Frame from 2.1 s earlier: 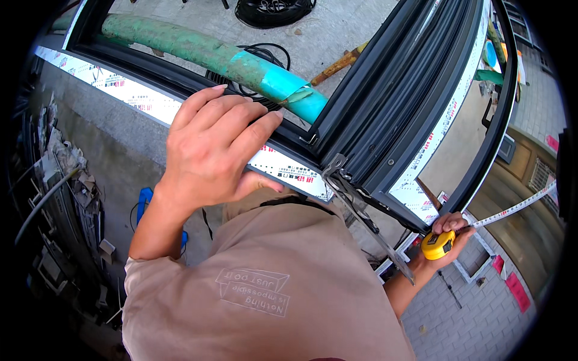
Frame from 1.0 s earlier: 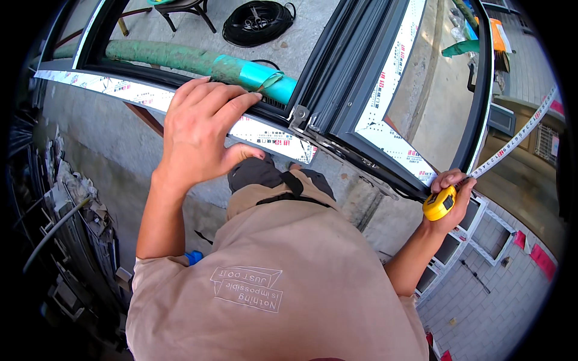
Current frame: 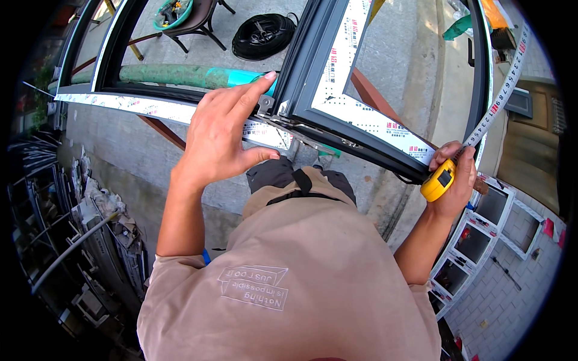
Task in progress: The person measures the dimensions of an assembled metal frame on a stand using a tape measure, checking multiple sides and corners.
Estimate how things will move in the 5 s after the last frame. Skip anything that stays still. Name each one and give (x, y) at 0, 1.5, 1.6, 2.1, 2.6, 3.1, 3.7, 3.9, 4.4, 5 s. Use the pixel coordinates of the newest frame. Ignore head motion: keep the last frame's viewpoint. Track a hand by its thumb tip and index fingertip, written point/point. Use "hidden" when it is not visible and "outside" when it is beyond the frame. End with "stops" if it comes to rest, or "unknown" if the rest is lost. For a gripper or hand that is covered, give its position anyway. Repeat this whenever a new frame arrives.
yellow tape measure: (438, 181) (435, 180) (435, 180) (433, 183) (428, 185) (428, 191) (431, 197) (429, 200) (422, 200) (407, 166)
left hand: (279, 161)/(271, 76) (265, 155)/(281, 71) (265, 155)/(281, 71) (263, 157)/(273, 68) (257, 156)/(246, 69) (249, 155)/(231, 70) (244, 152)/(225, 74) (245, 154)/(224, 78) (236, 131)/(209, 105) (242, 122)/(235, 93)
right hand: (474, 150)/(446, 154) (468, 149)/(439, 151) (468, 149)/(439, 151) (461, 147)/(433, 153) (453, 148)/(424, 154) (450, 152)/(423, 159) (449, 159)/(425, 166) (446, 161)/(424, 165) (443, 161)/(423, 165) (442, 148)/(448, 134)

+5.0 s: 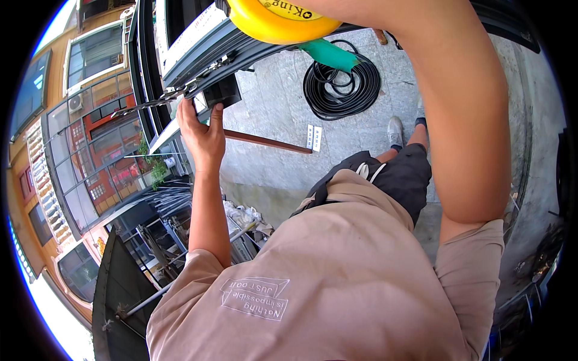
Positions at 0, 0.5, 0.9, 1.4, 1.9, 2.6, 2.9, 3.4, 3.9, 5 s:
yellow tape measure: (282, 18) (283, 17) (283, 19) outside outside outside outside outside outside outside
left hand: (215, 105)/(190, 93) (214, 100)/(194, 96) (216, 104)/(196, 95) (223, 99)/(201, 85) (229, 103)/(209, 88) (228, 99)/(211, 84) (226, 98)/(210, 81) (230, 102)/(209, 85) (228, 106)/(209, 89) (231, 107)/(211, 89)

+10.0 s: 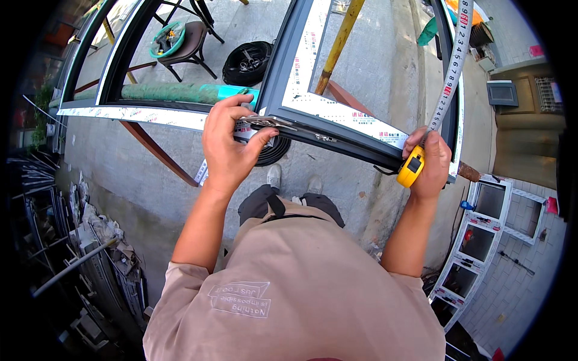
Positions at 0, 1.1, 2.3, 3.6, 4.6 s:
right hand: (435, 133)/(411, 142) (434, 142)/(408, 148) (434, 145)/(408, 149) (433, 142)/(408, 147) (424, 135)/(403, 144)

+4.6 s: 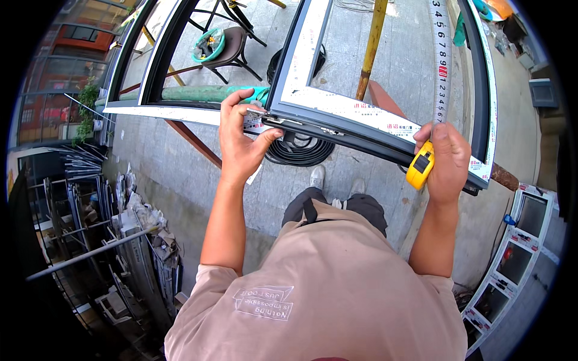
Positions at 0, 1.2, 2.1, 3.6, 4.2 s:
yellow tape measure: (420, 166) (434, 176) (453, 174) (453, 170) (439, 162)
left hand: (286, 134)/(259, 111) (272, 148)/(259, 109) (264, 145)/(270, 115) (274, 152)/(270, 111) (284, 147)/(269, 104)
right hand: (439, 126)/(419, 139) (469, 144)/(441, 155) (495, 137)/(460, 140) (492, 136)/(462, 138) (472, 123)/(446, 131)

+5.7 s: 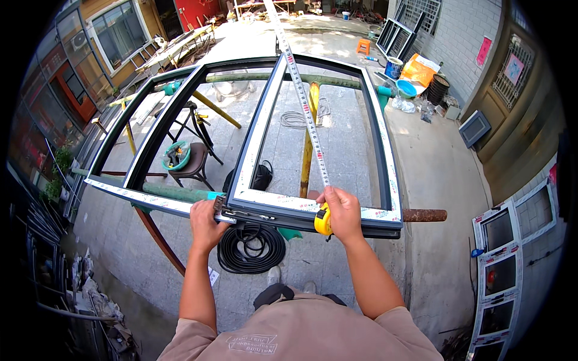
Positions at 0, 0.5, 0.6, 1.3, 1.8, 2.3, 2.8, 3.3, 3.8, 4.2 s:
yellow tape measure: (322, 220) (323, 219) (322, 219) (321, 220) (324, 220) (327, 219) (337, 222) (341, 276) (316, 290) (247, 291)
left hand: (231, 219)/(222, 204) (231, 218)/(222, 206) (231, 217)/(222, 207) (231, 220)/(220, 205) (231, 219)/(222, 204) (233, 219)/(224, 204) (233, 220)/(223, 208) (233, 218)/(224, 206) (236, 223)/(221, 195) (212, 284)/(213, 270)
right hand: (326, 189)/(320, 202) (326, 190)/(319, 202) (326, 189)/(319, 202) (323, 190)/(317, 203) (328, 189)/(321, 201) (333, 188)/(325, 202) (344, 188)/(331, 202) (345, 241)/(324, 252) (314, 266)/(304, 278) (244, 269)/(238, 279)

